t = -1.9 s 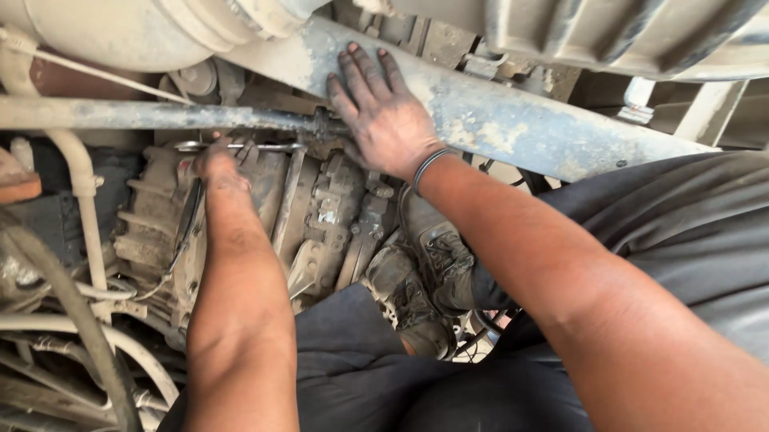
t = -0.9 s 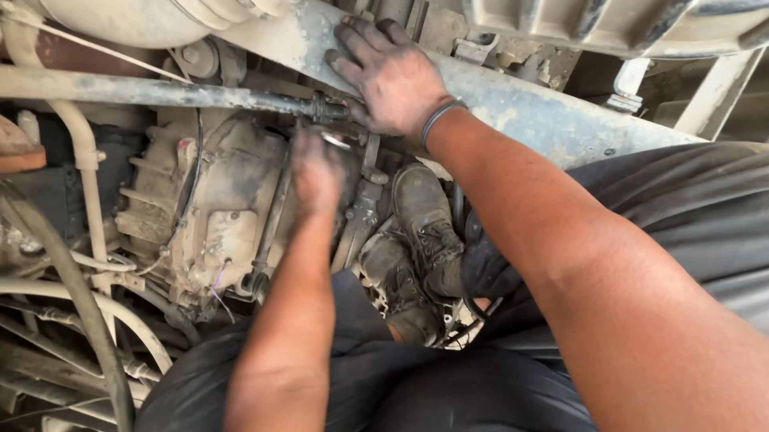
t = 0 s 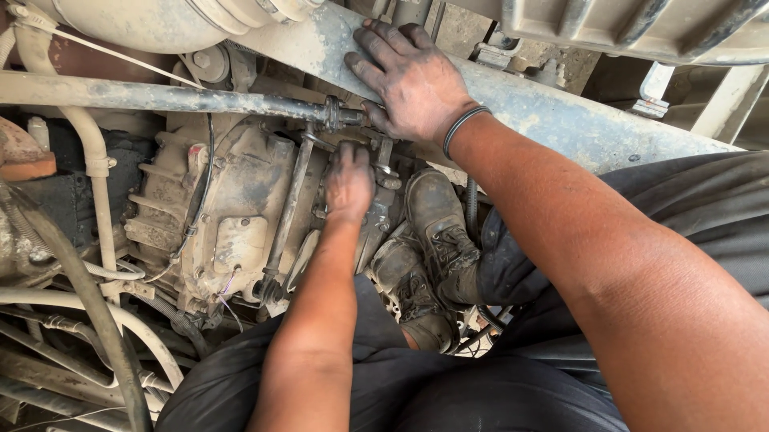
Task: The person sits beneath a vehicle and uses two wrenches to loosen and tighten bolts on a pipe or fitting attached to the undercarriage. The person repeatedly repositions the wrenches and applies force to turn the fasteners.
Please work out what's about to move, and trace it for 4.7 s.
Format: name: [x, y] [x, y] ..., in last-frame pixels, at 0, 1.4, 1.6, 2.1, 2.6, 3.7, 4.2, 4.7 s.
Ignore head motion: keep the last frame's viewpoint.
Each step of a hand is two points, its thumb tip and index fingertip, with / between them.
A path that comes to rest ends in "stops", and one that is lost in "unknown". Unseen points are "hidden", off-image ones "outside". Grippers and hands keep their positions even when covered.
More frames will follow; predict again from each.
silver combination wrench: [348, 156] [250, 130] [237, 131] [345, 153] [359, 159] [362, 153] [361, 152] [357, 136]
left hand: [358, 171]/[359, 157] [239, 122]/[227, 120] [226, 126]/[212, 123] [351, 155]/[343, 142] [371, 169]/[369, 168] [378, 164]/[378, 161] [378, 166]/[376, 160] [362, 143]/[354, 124]
right hand: [370, 107]/[355, 50] [384, 102]/[368, 42] [384, 104]/[368, 41] [384, 102]/[369, 43] [383, 105]/[370, 47] [383, 106]/[366, 45] [385, 103]/[370, 43] [389, 107]/[374, 47]

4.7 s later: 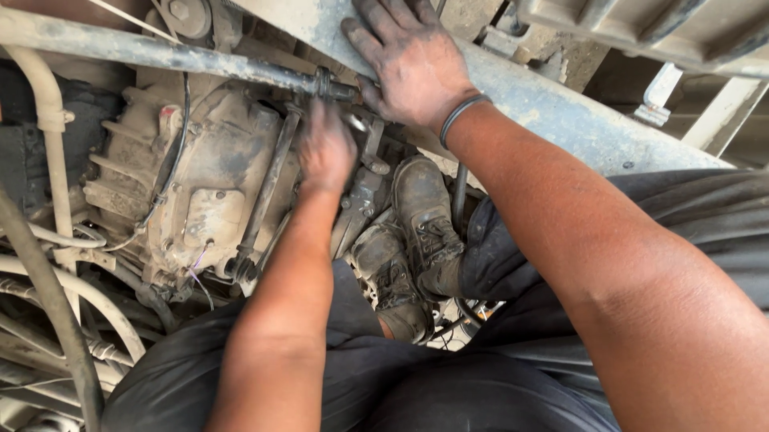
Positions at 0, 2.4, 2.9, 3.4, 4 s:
silver combination wrench: [333, 116] [273, 77] [227, 88] [225, 85] [181, 88]
left hand: [338, 126]/[330, 104] [285, 82]/[275, 77] [224, 75]/[228, 80] [220, 73]/[220, 72] [169, 77]/[149, 78]

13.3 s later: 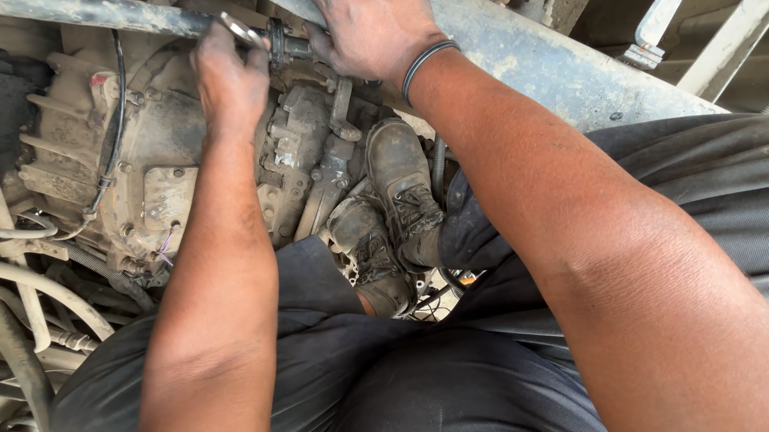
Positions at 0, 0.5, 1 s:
silver combination wrench: [246, 36] [255, 45] [146, 55]
left hand: [259, 48]/[251, 40] [266, 62]/[252, 47] [111, 29]/[129, 38]

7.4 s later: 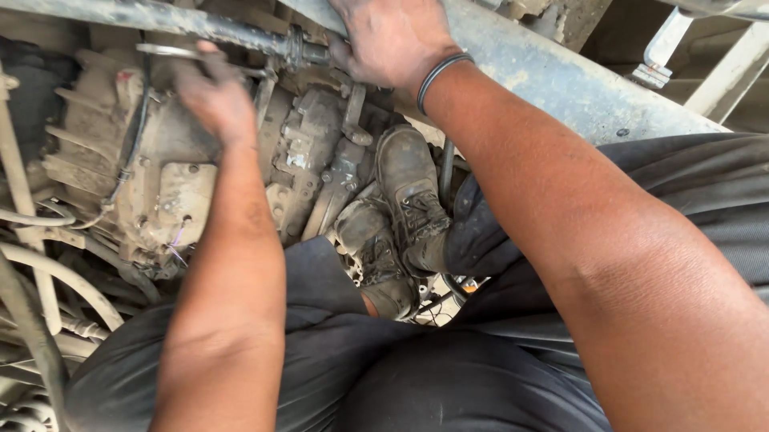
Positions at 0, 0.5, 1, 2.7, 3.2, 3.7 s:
silver combination wrench: [204, 60] [253, 51] [174, 60] [241, 54] [183, 54] [183, 61]
left hand: [197, 44]/[169, 44] [261, 61]/[242, 50] [154, 41]/[143, 52] [247, 43]/[205, 34] [158, 36]/[166, 41] [148, 37]/[156, 42]

